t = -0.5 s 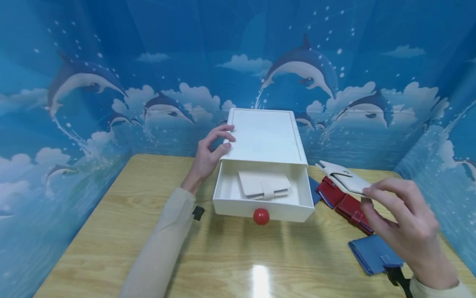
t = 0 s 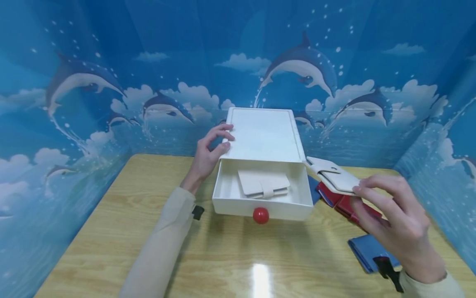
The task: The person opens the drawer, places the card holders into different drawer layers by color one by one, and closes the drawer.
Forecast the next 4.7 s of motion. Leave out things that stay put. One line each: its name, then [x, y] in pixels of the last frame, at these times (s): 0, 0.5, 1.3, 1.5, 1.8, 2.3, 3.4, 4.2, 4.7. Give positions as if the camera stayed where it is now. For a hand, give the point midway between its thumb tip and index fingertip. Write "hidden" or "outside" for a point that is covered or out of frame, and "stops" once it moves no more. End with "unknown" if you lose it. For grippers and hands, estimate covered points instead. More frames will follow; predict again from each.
white card holder with snap strap: [335, 176] [321, 179] [294, 182] [289, 179] [289, 176] [287, 175] [284, 179] stops
right hand: [356, 197] [342, 200] [313, 205] [307, 200] [306, 191] [301, 182] [299, 190] [281, 220] [271, 223]

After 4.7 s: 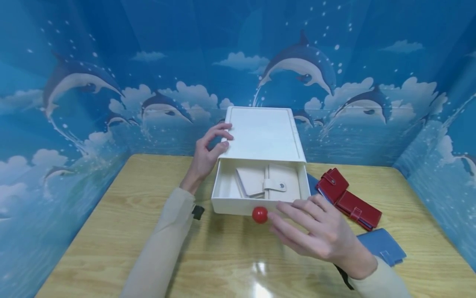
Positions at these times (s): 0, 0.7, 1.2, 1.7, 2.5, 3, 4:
white drawer with red knob: [261, 199] [262, 195] [262, 190] [262, 184] [262, 178] [262, 174] [262, 170]
right hand: [271, 223] [269, 214] [268, 208] [267, 202] [266, 194] [266, 189] [267, 181]

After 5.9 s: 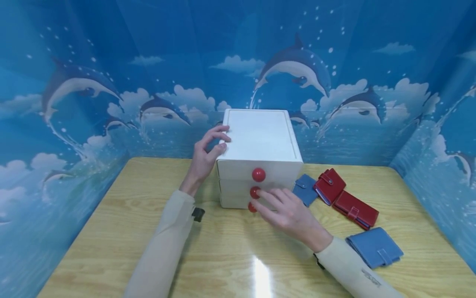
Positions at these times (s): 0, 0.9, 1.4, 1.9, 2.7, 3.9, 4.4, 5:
white drawer with red knob: [257, 190] [256, 189] [256, 191] [257, 194] [257, 197] [256, 199] [256, 200] [256, 203]
right hand: [255, 205] [253, 201] [253, 205] [254, 209] [253, 216] [252, 221] [252, 223] [253, 227]

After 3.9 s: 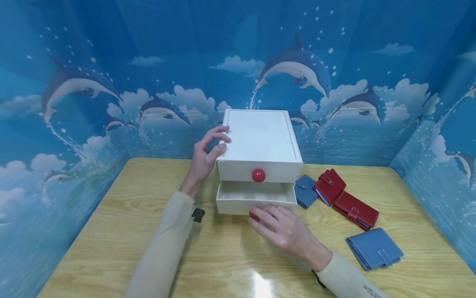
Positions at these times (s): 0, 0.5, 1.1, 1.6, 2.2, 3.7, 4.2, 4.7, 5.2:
white drawer with red knob: [257, 199] [256, 201] [256, 203] [256, 205] [256, 208] stops
right hand: [252, 221] [252, 224] [253, 227] [252, 233] [252, 239] [270, 240] [290, 227] [305, 214] [316, 202]

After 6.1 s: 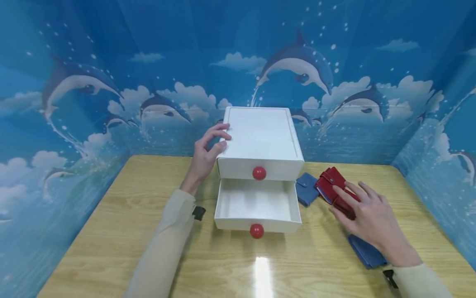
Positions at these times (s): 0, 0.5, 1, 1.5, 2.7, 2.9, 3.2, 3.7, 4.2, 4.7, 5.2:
long red card holder: [344, 204] [344, 204] [351, 206] [352, 201] [356, 193] [356, 193] [355, 192] [352, 192] [346, 194] [338, 196] [326, 197]
right hand: [331, 199] [341, 208] [345, 208] [351, 203] [356, 202] [355, 202] [356, 202] [353, 204] [347, 210] [340, 213] [328, 215]

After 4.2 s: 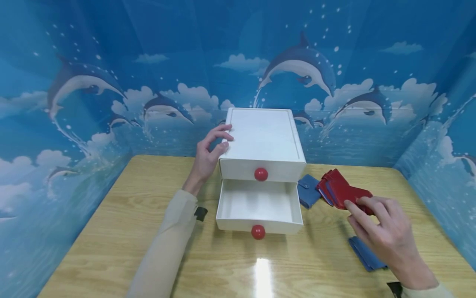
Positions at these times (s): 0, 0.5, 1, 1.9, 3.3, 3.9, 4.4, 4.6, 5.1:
long red card holder: [348, 195] [340, 198] [329, 198] [292, 202] [267, 197] [268, 206] stops
right hand: [349, 211] [342, 215] [330, 217] [294, 222] [272, 203] [276, 204] [281, 201] [285, 199] [295, 197]

